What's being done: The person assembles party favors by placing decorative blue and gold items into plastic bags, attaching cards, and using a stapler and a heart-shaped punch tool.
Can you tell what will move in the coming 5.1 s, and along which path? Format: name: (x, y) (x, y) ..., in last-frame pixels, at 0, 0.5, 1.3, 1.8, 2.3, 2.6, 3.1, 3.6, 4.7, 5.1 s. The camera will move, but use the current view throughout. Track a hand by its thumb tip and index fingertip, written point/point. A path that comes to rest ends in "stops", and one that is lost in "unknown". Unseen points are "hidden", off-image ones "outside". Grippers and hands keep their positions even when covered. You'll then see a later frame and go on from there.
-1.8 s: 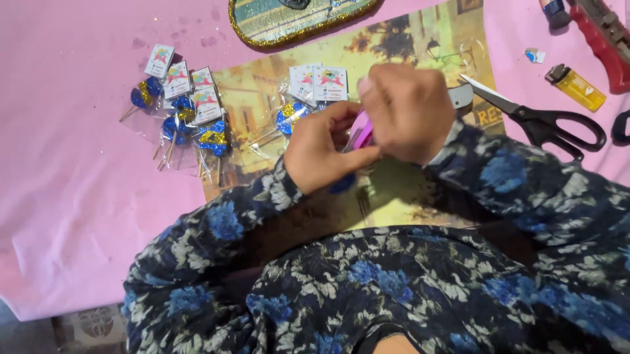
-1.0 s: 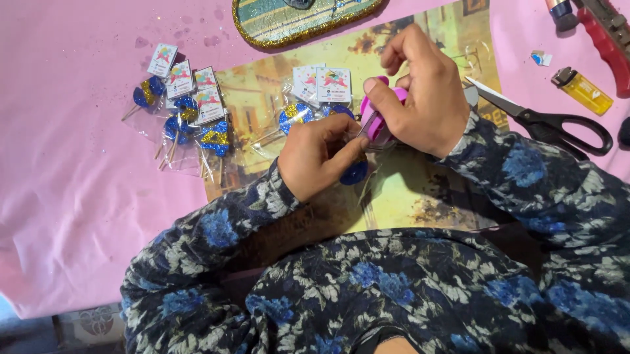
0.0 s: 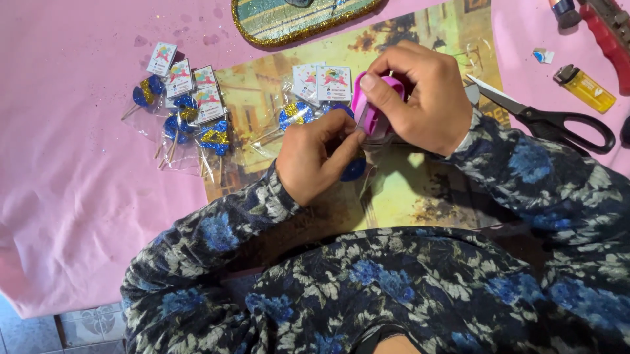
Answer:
pink craft punch: (376, 105) (378, 109) (378, 102) (375, 110) (422, 31) (391, 68) (372, 95) (354, 99) (364, 67) (377, 29)
bagged blue and gold topper with card: (355, 165) (354, 164) (342, 158) (339, 160) (308, 100) (306, 100) (294, 77) stops
left hand: (361, 136)/(349, 144) (360, 134)/(356, 138) (349, 126)/(345, 129) (350, 127)/(344, 132) (310, 78)/(306, 87) (308, 78)/(296, 70) (334, 99)/(341, 88) (330, 97)/(330, 88) (334, 33)/(341, 32) (337, 4)/(379, 7)
right hand: (362, 83)/(367, 87) (367, 74)/(376, 88) (394, 126)/(364, 81) (392, 126)/(357, 93) (432, 59)/(413, 11) (401, 98)/(375, 51) (370, 112)/(365, 76) (356, 115)/(335, 76) (381, 38)/(340, 53) (382, 29)/outside

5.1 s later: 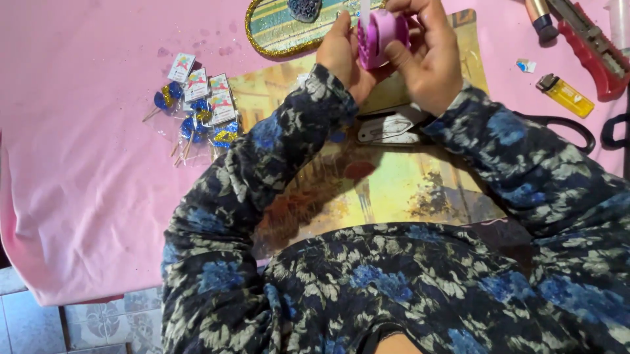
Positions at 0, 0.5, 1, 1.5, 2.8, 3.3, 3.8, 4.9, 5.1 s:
pink craft punch: (381, 38) (375, 56) (376, 56) (380, 53) outside outside (403, 9) (371, 166) (380, 148)
left hand: (343, 13)/(385, 17) (369, 33)/(383, 33) (367, 40)/(376, 39) (372, 48)/(377, 42) outside/(338, 16) (309, 21)/(315, 44) outside/(326, 27) (367, 201)/(357, 136) (332, 168)/(331, 111)
right hand: (385, 39)/(392, 9) (381, 56)/(375, 34) (385, 60)/(376, 42) (383, 53)/(372, 39) outside unknown

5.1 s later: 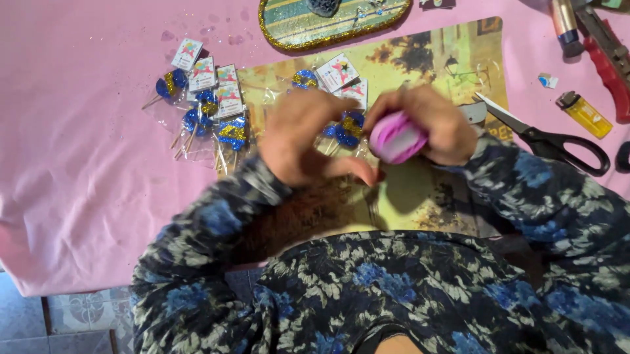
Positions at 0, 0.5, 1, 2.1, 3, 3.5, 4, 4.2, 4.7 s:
pink craft punch: (398, 138) (417, 87) (416, 88) (417, 94) (415, 119) (404, 129) (401, 132) stops
bagged blue and gold topper with card: (174, 80) (168, 39) (161, 38) (350, 152) (377, 148) (379, 160) stops
left hand: (345, 156)/(348, 98) (230, 86)/(182, 59) (180, 44)/(151, 40) (360, 138)/(355, 117) (370, 136)/(372, 119) (380, 141)/(383, 120) (383, 145)/(387, 125) stops
right hand: (400, 86)/(367, 126) (431, 31)/(389, 77) (426, 35)/(386, 77) (417, 53)/(391, 74) (404, 69)/(401, 98) (397, 77)/(386, 104) (400, 79)/(385, 108) (400, 80)/(386, 110) (398, 79)/(396, 115)

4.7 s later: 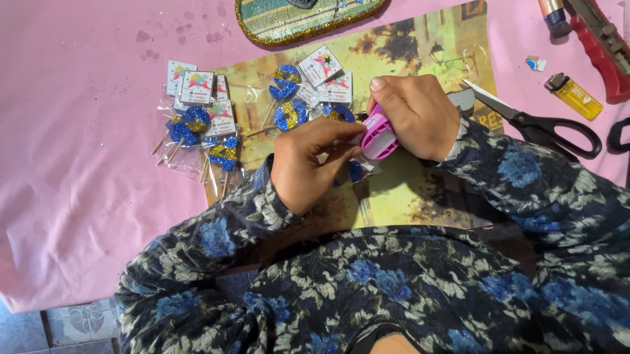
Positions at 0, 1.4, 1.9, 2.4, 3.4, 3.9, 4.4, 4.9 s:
pink craft punch: (379, 135) (380, 134) (379, 137) (363, 142) (364, 113) (372, 121) (372, 116) (363, 115)
bagged blue and gold topper with card: (351, 169) (350, 170) (351, 173) (345, 159) (335, 133) (346, 158) (343, 159) (350, 155)
left hand: (362, 145)/(366, 123) (360, 144)/(364, 123) (362, 148)/(365, 127) (391, 173)/(366, 106) (373, 159)/(357, 103) (360, 148)/(345, 122) (357, 139)/(343, 126) (360, 146)/(351, 135)
right hand: (373, 80)/(375, 115) (373, 80)/(379, 114) (375, 82)/(370, 117) (373, 95)/(377, 119) (376, 56)/(374, 81) (375, 80)/(361, 91) (362, 82)/(383, 90) (364, 84)/(351, 91)

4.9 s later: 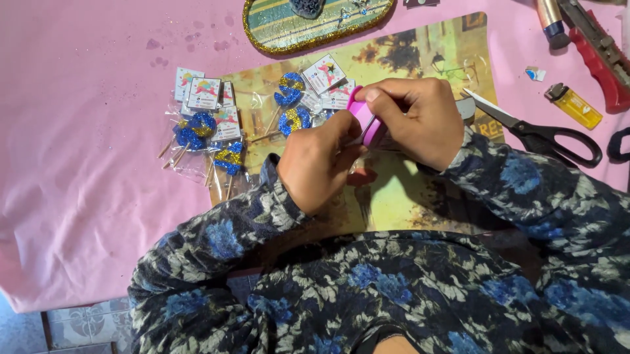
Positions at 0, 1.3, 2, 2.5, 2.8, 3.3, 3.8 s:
pink craft punch: (366, 118) (344, 129) (386, 69) (381, 72) (382, 87) (389, 105) (404, 89)
bagged blue and gold topper with card: (354, 155) (299, 110) (319, 99) stops
bagged blue and gold topper with card: (202, 120) (202, 120) (202, 120) (202, 120) (201, 115) (223, 123) (360, 146)
left hand: (364, 148)/(355, 137) (306, 86)/(293, 84) (192, 76)/(176, 70) (207, 93)/(167, 81) (222, 108)/(191, 107) (224, 128)/(206, 122) (346, 127)/(354, 104)
right hand: (368, 88)/(355, 94) (357, 138)/(343, 109) (404, 74)/(400, 56) (398, 68)/(390, 53) (397, 63)/(366, 64) (383, 90)/(363, 73) (401, 46)/(373, 61)

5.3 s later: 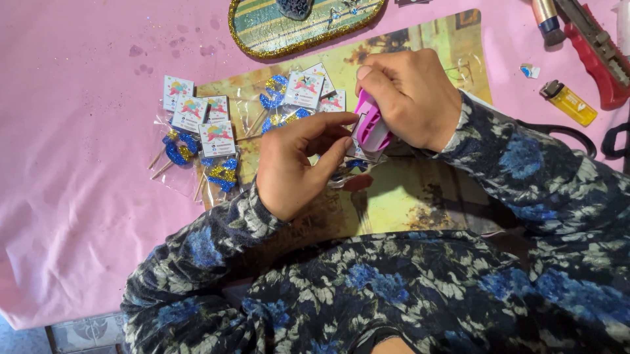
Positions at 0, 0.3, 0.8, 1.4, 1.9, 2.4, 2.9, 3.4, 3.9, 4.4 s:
pink craft punch: (371, 122) (371, 124) (369, 123) (367, 124) (355, 147) (358, 146) (370, 109) (353, 116) (365, 101) (363, 116)
bagged blue and gold topper with card: (354, 162) (355, 164) (355, 163) (353, 163) (342, 159) (345, 158) (348, 143) (357, 172) (338, 157) (334, 164)
left hand: (348, 140)/(358, 121) (350, 141)/(358, 120) (349, 139)/(357, 121) (347, 137)/(354, 124) (374, 167)/(359, 116) (374, 161)/(362, 123) (355, 147)/(343, 156) (361, 152)/(345, 166) (346, 139)/(345, 139) (352, 144)/(336, 150)
right hand: (360, 68)/(385, 103) (363, 66)/(383, 103) (360, 68)/(376, 100) (362, 68)/(372, 94) (353, 98)/(369, 111) (364, 109)/(390, 124) (357, 76)/(368, 85) (365, 90)/(351, 95) (357, 90)/(360, 82) (368, 91)/(370, 99)

